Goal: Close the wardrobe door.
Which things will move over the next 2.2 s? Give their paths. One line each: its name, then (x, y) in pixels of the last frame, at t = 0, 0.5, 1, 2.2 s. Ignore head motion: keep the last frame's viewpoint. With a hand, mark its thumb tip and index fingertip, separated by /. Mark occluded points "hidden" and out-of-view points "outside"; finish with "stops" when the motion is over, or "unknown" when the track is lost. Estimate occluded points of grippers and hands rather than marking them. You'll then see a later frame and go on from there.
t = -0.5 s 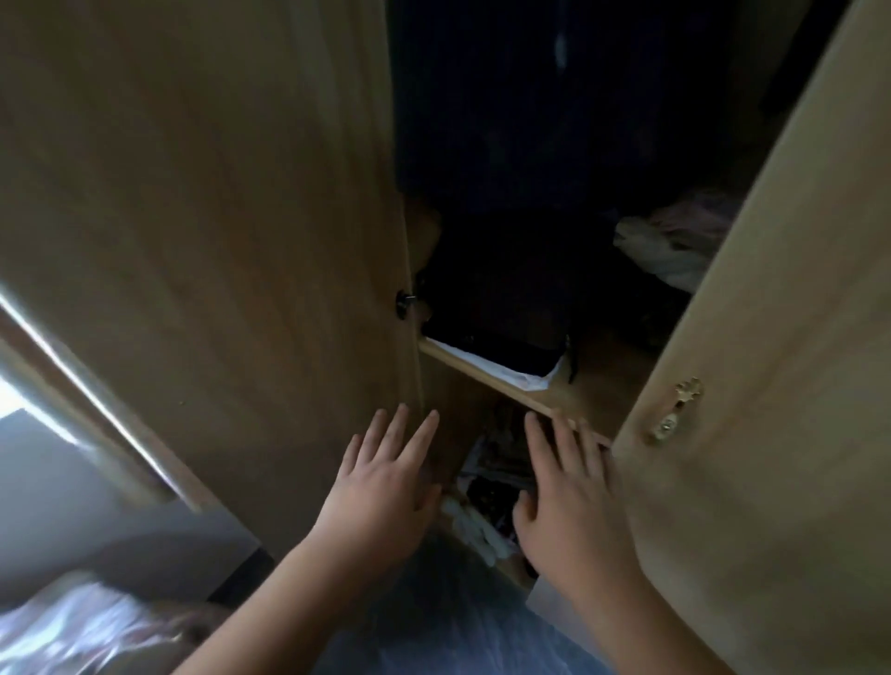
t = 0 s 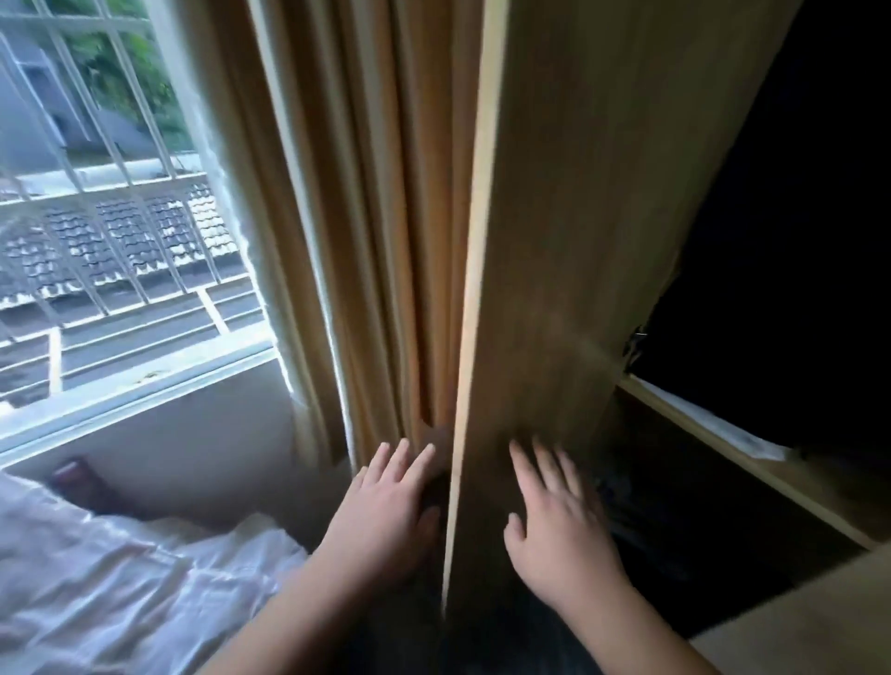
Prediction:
wooden wardrobe door: (578, 250) (578, 242) (738, 323) (820, 300)
left hand: (436, 501)/(432, 435) (469, 443)/(462, 364) (679, 598)/(685, 482) outside
right hand: (509, 502)/(519, 428) (502, 508)/(532, 429) (711, 631)/(757, 537) outside

